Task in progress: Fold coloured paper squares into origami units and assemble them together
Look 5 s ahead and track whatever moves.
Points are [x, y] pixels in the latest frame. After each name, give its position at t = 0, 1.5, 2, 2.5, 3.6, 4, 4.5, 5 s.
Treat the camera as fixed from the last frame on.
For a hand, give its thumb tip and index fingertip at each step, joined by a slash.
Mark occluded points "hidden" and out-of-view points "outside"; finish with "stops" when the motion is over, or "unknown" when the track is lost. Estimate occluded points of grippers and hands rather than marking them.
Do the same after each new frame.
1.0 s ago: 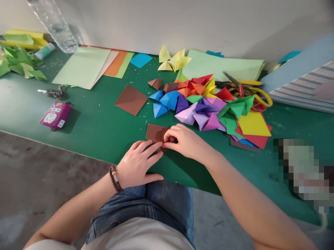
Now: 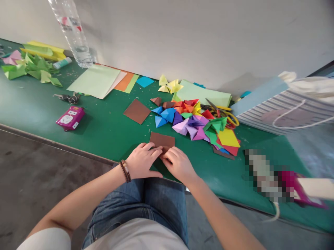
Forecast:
brown origami paper square: [162, 143] [157, 148] [157, 148] [157, 146] [163, 146] [164, 149] [161, 148] [162, 147]
left hand: [163, 177]/[162, 151] [170, 186]/[164, 160] [169, 186]/[164, 159] [171, 185]/[165, 159] [158, 174]/[156, 153] [154, 179]/[158, 158] [154, 183]/[158, 162] [155, 184]/[163, 159]
right hand: [163, 156]/[163, 161] [169, 150]/[175, 156] [173, 144]/[174, 144] [170, 149]/[171, 154] [174, 156]/[171, 157] [171, 158]/[170, 159] [164, 153]/[170, 155] [164, 152]/[170, 155]

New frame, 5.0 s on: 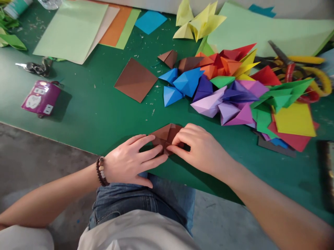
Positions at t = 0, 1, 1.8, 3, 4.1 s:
left hand: [153, 189]/[166, 156] [155, 187]/[165, 157] [156, 188]/[165, 158] [152, 185]/[161, 155] [154, 186]/[159, 156]
right hand: [169, 146]/[178, 151] [169, 146]/[175, 147] [174, 153]/[176, 158] [169, 144]/[175, 148] [177, 153]/[177, 155]

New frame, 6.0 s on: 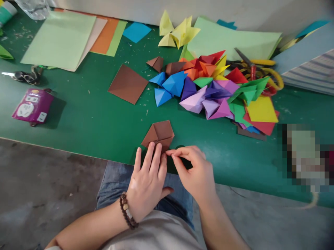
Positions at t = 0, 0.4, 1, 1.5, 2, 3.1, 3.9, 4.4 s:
brown origami paper square: [159, 137] [159, 136] [159, 136] [159, 136] [163, 143] [157, 143] stops
right hand: [175, 154]/[174, 156] [176, 147]/[175, 148] [181, 139]/[181, 138] [173, 140]/[173, 143] [186, 139]/[174, 133] [168, 151]/[168, 152] [163, 145]/[168, 148] [164, 143]/[169, 148]

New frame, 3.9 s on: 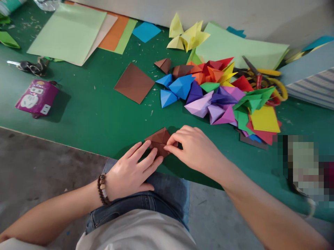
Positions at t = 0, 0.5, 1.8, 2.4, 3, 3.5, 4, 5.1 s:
left hand: [154, 189]/[163, 158] [154, 190]/[162, 159] [152, 187]/[161, 159] [153, 187]/[162, 159] [153, 190]/[163, 158] [154, 191]/[162, 153] [154, 190]/[162, 151] [160, 194]/[167, 163]
right hand: [166, 147]/[171, 150] [167, 145]/[171, 150] [166, 145]/[171, 150] [167, 146]/[171, 149] [167, 146]/[171, 149] [167, 153]/[169, 156] [160, 161]/[163, 163] [178, 160]/[179, 164]

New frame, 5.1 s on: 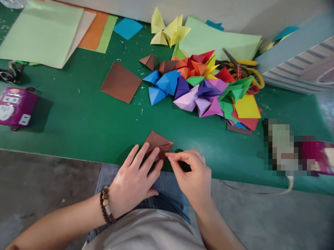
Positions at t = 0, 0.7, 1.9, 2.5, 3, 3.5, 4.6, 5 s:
brown origami paper square: [157, 146] [157, 146] [158, 147] [179, 99] [177, 81] [169, 87] [185, 107] [199, 75]
left hand: [159, 193]/[162, 161] [158, 193]/[162, 162] [159, 194]/[161, 158] [173, 81]/[166, 85] [177, 80]/[168, 83] [173, 86]/[168, 86] [186, 105]/[174, 104] [184, 88]/[175, 84]
right hand: [172, 157]/[173, 161] [178, 145]/[180, 148] [169, 147]/[170, 141] [194, 77]/[188, 79] [189, 83]/[191, 68] [187, 86]/[189, 66] [199, 84]/[184, 97] [211, 74]/[205, 81]

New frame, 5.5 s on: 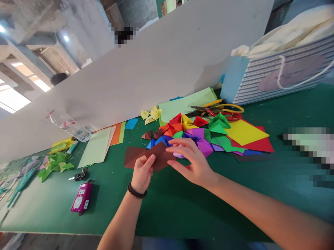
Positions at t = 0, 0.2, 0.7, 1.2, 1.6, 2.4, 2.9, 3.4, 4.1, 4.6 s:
brown origami paper square: [160, 156] [162, 158] [161, 155] [163, 154] [164, 156] [171, 161] [170, 161] [168, 164] [167, 163] [164, 162]
left hand: [155, 156]/[158, 157] [157, 156]/[159, 154] [154, 153]/[157, 153] [158, 157]/[158, 153] [158, 159]/[160, 161] [159, 157]/[164, 170] [164, 159]/[170, 168] [158, 159]/[165, 168] [159, 160]/[166, 153] [164, 165]/[164, 153]
right hand: [169, 162]/[166, 152] [170, 150]/[171, 145] [165, 161]/[162, 148] [172, 152]/[169, 146] [170, 161]/[169, 144] [172, 155]/[170, 145] [172, 157]/[171, 151] [175, 167]/[163, 166] [176, 162]/[168, 162] [178, 161]/[170, 165]

